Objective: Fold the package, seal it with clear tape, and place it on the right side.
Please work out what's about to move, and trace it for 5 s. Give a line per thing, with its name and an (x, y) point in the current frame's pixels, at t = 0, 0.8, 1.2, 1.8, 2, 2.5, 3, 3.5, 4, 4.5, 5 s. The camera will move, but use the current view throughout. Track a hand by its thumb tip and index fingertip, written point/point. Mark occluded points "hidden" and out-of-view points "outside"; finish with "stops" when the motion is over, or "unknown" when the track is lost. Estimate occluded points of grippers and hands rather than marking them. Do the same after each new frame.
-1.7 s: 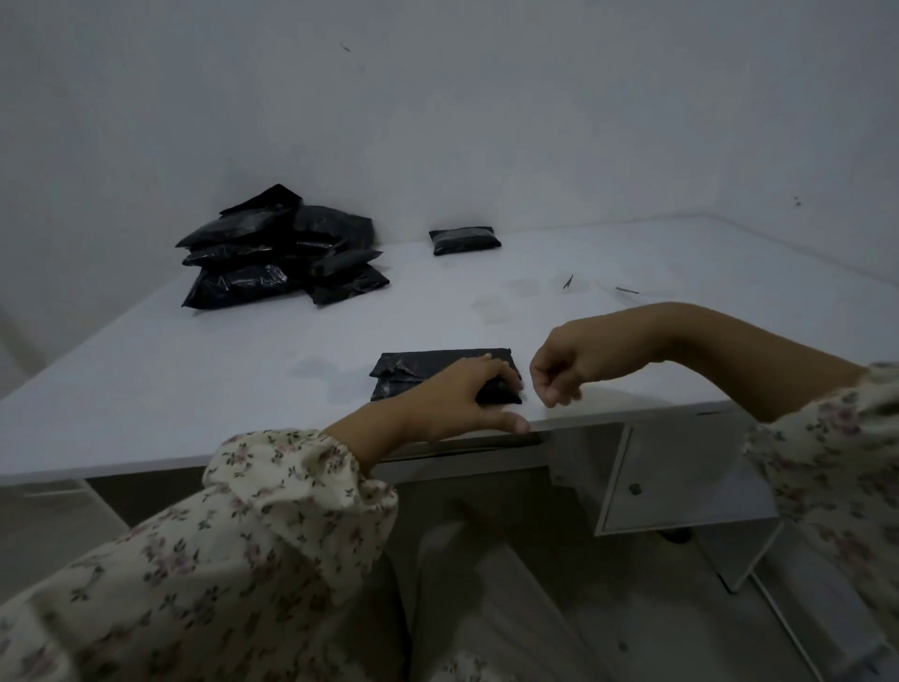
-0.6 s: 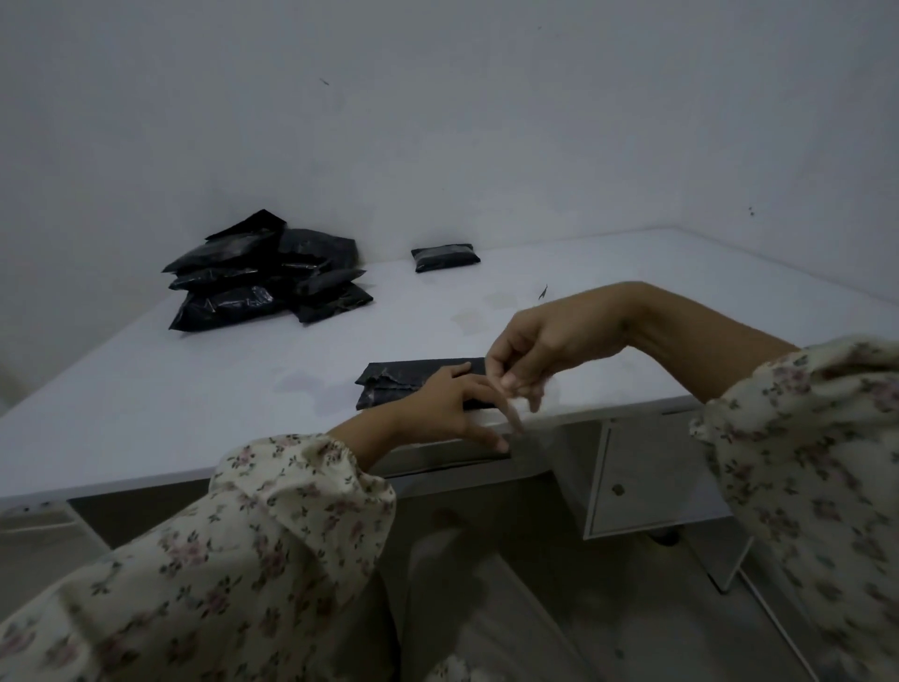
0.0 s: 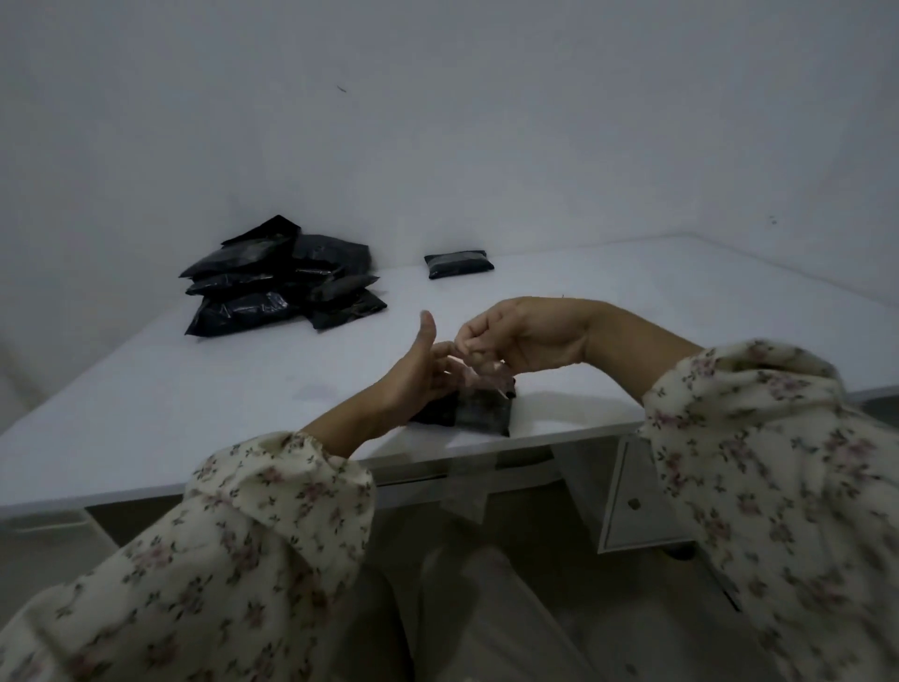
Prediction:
small black plastic package: (452, 408) (459, 411) (449, 415) (411, 390) (414, 391) stops
strip of clear tape: (475, 429) (436, 381) (425, 388) (389, 374) (391, 371) (396, 358) (405, 369) (408, 378) (411, 387) stops
left hand: (435, 310)/(476, 365) (440, 367)/(441, 381) (427, 364)/(426, 372) (385, 363)/(387, 382) (357, 367)/(366, 377) (338, 348)/(354, 337) (351, 371)/(357, 358) (350, 386)/(357, 368) (353, 402)/(359, 376) (359, 403)/(359, 379) (343, 400)/(337, 383)
right hand: (470, 354)/(473, 361) (487, 344)/(490, 341) (474, 383)/(475, 373) (444, 359)/(443, 352) (455, 359)/(459, 352) (455, 356)/(463, 348) (460, 368)/(467, 357) (463, 379)/(466, 368) (466, 386)/(465, 371) stops

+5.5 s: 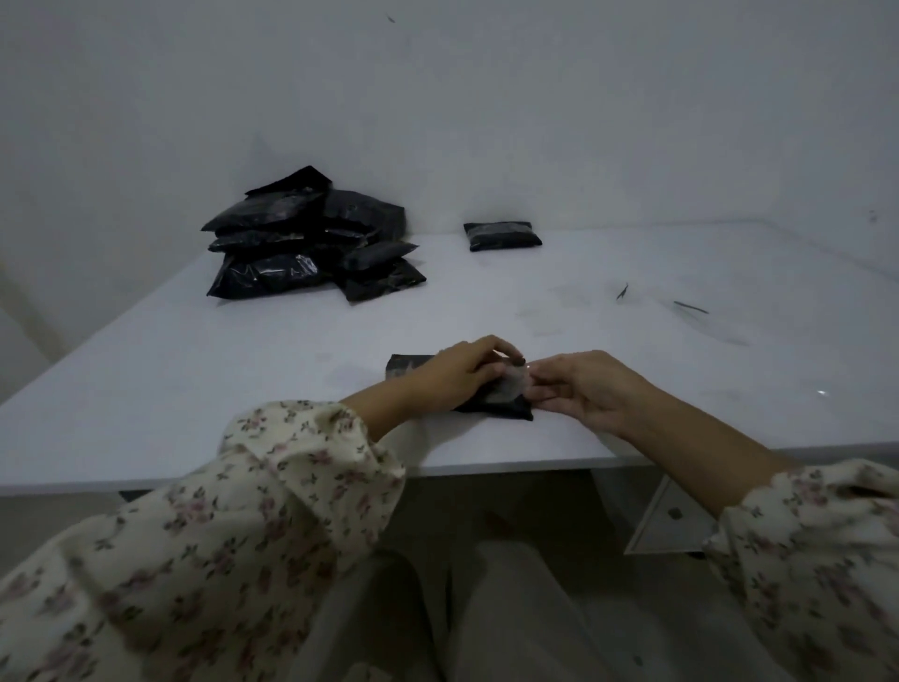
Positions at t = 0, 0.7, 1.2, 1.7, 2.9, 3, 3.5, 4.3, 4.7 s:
small black plastic package: (461, 388) (462, 387) (460, 387) (465, 389) (449, 382) (449, 378) (441, 380) (436, 378) (454, 387)
strip of clear tape: (492, 387) (496, 392) (500, 393) (515, 379) (438, 352) (430, 339) (397, 307) (374, 292) (414, 347)
left hand: (502, 361)/(518, 357) (502, 365)/(509, 350) (508, 380)/(520, 351) (511, 366)/(510, 362) (430, 317)/(431, 316) (418, 306)/(420, 306) (371, 261)/(373, 259) (384, 206)/(383, 202) (441, 331)/(439, 331)
right hand: (530, 373)/(522, 373) (528, 374)/(534, 381) (525, 380)/(533, 388) (513, 346)/(513, 358) (465, 380)/(467, 366) (462, 381)/(468, 372) (469, 375)/(427, 355) (459, 383)/(434, 366) (461, 332)/(450, 343)

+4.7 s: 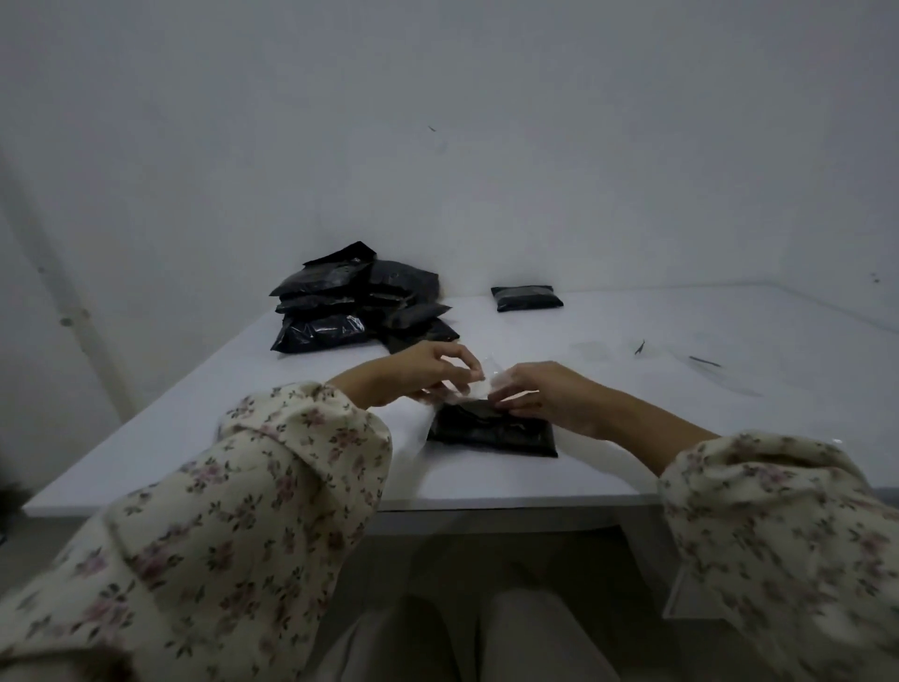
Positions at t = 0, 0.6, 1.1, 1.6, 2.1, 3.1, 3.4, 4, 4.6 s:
small black plastic package: (492, 429) (499, 429) (502, 430) (503, 426) (519, 433) stops
strip of clear tape: (457, 392) (437, 423) (457, 406) (482, 361) (495, 399) (511, 423) (513, 425) (517, 427) (519, 433)
left hand: (481, 379)/(479, 379) (481, 387)/(493, 377) (470, 408)/(481, 366) (440, 362)/(447, 352) (466, 389)/(478, 372) (458, 418)/(467, 404) (462, 420)/(470, 406) (461, 426)/(468, 410) (459, 430)/(466, 412)
right hand: (497, 380)/(487, 390) (506, 372)/(508, 383) (522, 359)/(527, 371) (535, 365)/(542, 379) (560, 392)/(565, 399) (583, 407)/(593, 419) (590, 408)/(603, 423) (591, 415)/(602, 436) (590, 422)/(601, 439)

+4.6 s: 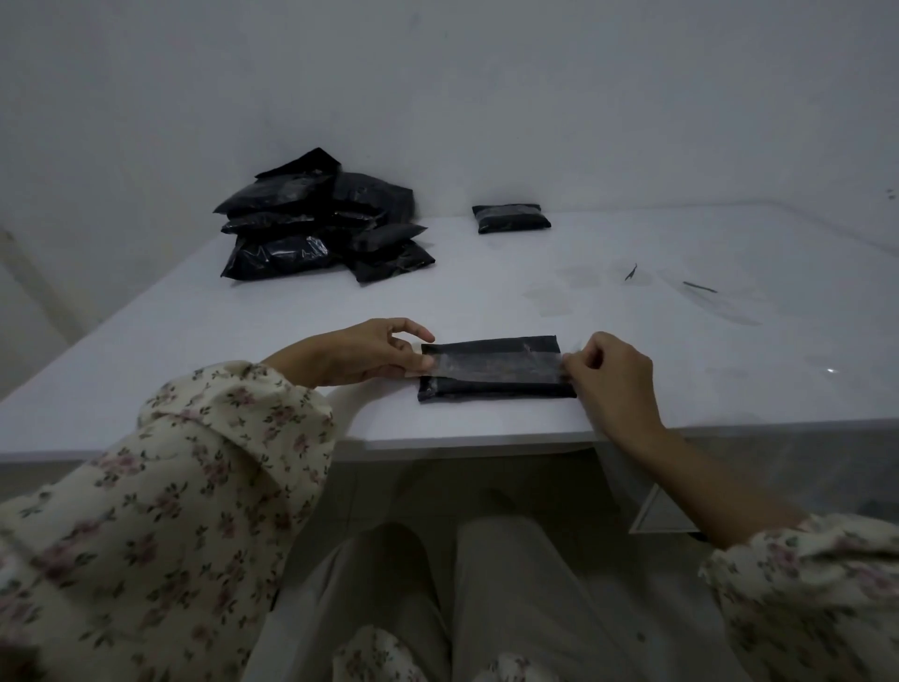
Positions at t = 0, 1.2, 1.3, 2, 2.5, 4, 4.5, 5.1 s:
small black plastic package: (494, 368) (485, 363) (486, 361) (488, 344) (488, 332) (465, 307) (455, 313) (452, 312)
strip of clear tape: (494, 367) (481, 364) (480, 364) (482, 358) (481, 344) (455, 313) stops
left hand: (429, 365)/(437, 345) (413, 375)/(424, 343) (415, 370)/(424, 341) (410, 350)/(407, 325) (413, 330)/(392, 300) (452, 222)/(464, 233) (452, 245)/(440, 228) (455, 231)/(462, 209)
right hand: (572, 354)/(583, 373) (514, 330)/(542, 329) (500, 345)/(523, 338) (515, 346)/(524, 321) (518, 338)/(514, 318) (458, 237)/(483, 188) (461, 249)/(461, 226) (463, 248)/(462, 230)

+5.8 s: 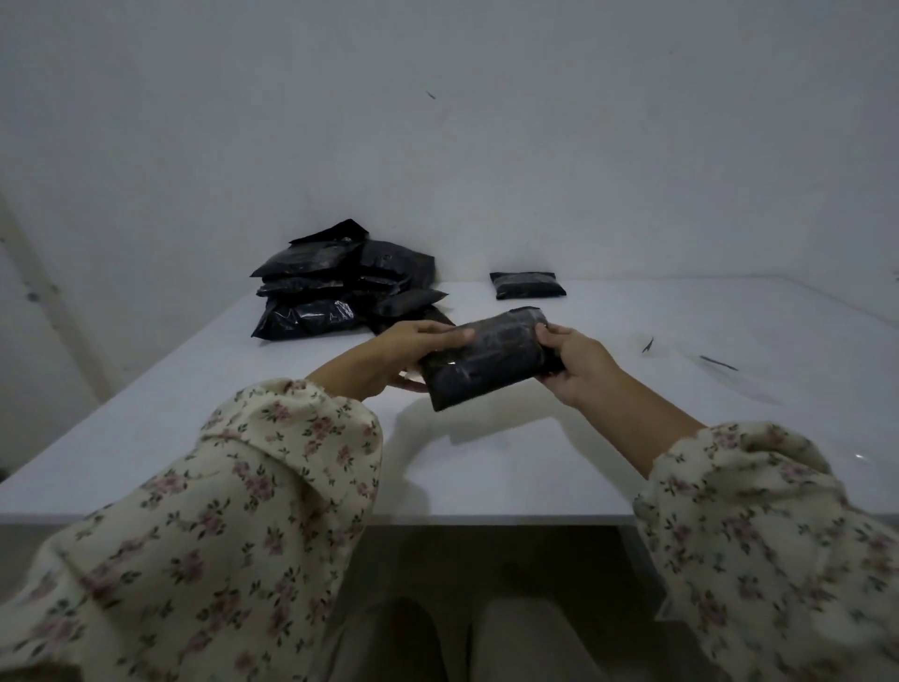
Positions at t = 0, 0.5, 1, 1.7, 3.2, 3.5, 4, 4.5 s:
small black plastic package: (489, 357) (485, 343) (489, 354) (487, 358) (481, 321) (467, 356) (465, 357) (467, 324)
strip of clear tape: (489, 349) (490, 337) (500, 356) (497, 363) (481, 327) hidden hidden hidden
left hand: (474, 334)/(468, 338) (475, 316)/(463, 296) (483, 298)/(488, 313) (488, 321)/(474, 281) (459, 314)/(470, 325) (480, 315)/(467, 293) (473, 306)/(472, 297) (470, 269)/(467, 270)
right hand: (532, 333)/(528, 327) (486, 347)/(496, 327) (499, 304)/(492, 303) (498, 317)/(494, 281) (469, 363)/(479, 315) (492, 312)/(487, 301) (486, 308)/(475, 283) (483, 266)/(478, 273)

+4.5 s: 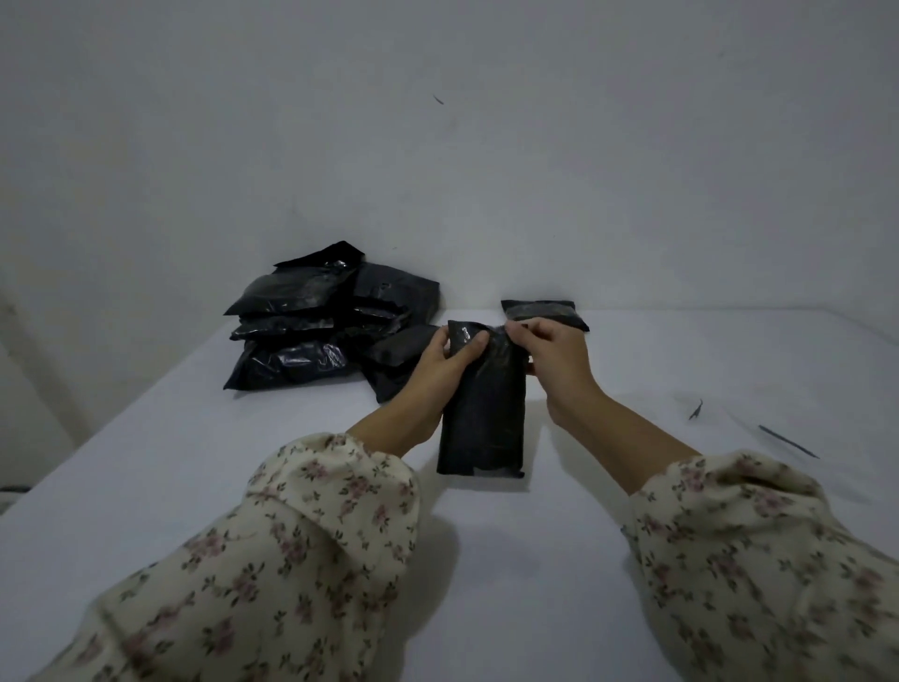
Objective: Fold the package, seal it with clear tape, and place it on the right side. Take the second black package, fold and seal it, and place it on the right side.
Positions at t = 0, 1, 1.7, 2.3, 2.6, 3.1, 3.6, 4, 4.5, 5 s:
small black plastic package: (485, 399) (537, 338) (550, 304) stops
strip of clear tape: hidden (543, 316) (550, 295) stops
large black plastic mailer with flap: (329, 256) (329, 256) (329, 256) (329, 256) (329, 256) (367, 275) (435, 320) (453, 441) (460, 461) (466, 479)
left hand: (490, 330)/(484, 327) (516, 309)/(528, 310) (518, 349)/(503, 330) (456, 349)/(456, 335) (335, 326)/(330, 299) (335, 269)/(333, 266) (401, 306)/(396, 295) (411, 377)/(415, 367) (419, 421)/(427, 383) (423, 402)/(433, 409)
right hand: (505, 323)/(499, 332) (542, 352)/(542, 343) (553, 311)/(554, 315) (474, 341)/(479, 346) (384, 318)/(397, 312) (377, 277)/(352, 306) (445, 331)/(431, 330) (479, 383)/(453, 392) (506, 408)/(486, 393) (501, 435)/(494, 411)

